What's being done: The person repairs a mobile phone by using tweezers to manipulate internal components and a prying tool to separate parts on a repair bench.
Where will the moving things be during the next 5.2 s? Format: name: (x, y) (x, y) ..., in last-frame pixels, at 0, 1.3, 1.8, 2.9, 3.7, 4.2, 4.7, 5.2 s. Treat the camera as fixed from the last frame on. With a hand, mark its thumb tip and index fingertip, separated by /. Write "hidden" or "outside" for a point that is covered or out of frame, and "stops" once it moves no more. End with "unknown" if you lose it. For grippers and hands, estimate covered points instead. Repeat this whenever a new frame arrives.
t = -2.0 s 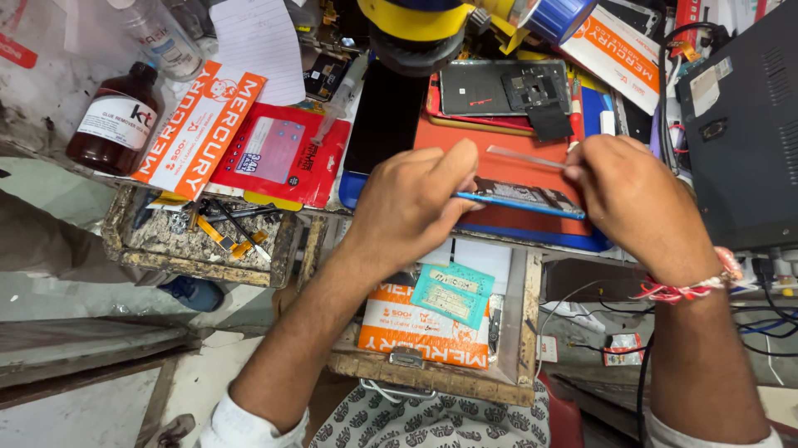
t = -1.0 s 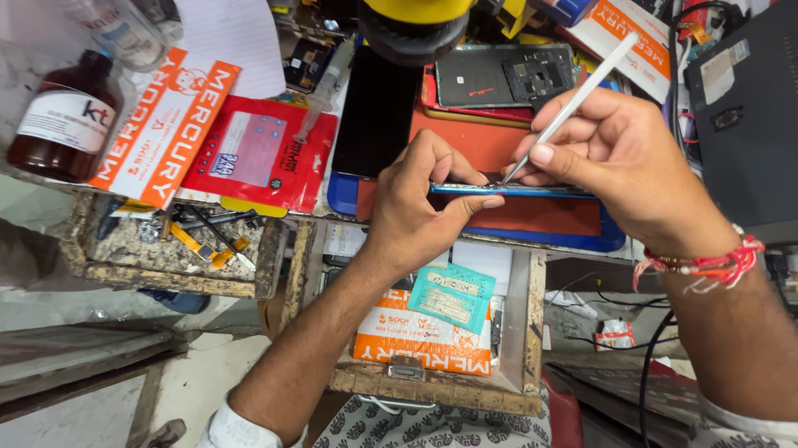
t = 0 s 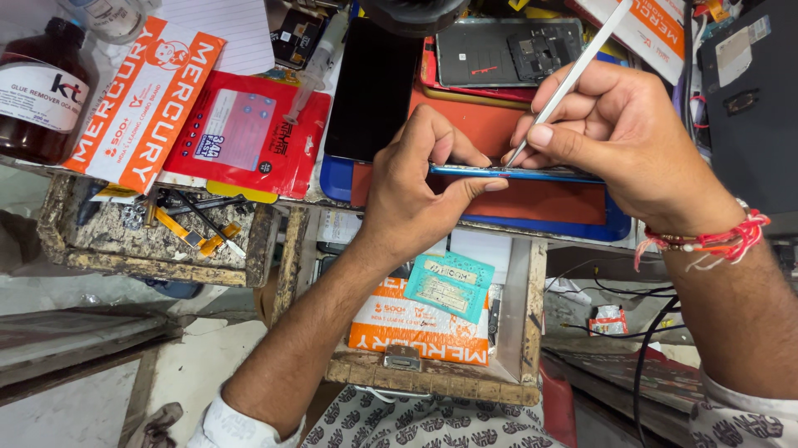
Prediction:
blue opened phone: (517, 173) (516, 170) (518, 168) (521, 158) stops
left hand: (497, 179)/(441, 159) (501, 173)/(440, 153) (501, 170)/(448, 146) (488, 156)/(451, 135) stops
right hand: (542, 133)/(535, 112) (540, 128)/(536, 113) (539, 122)/(536, 104) stops

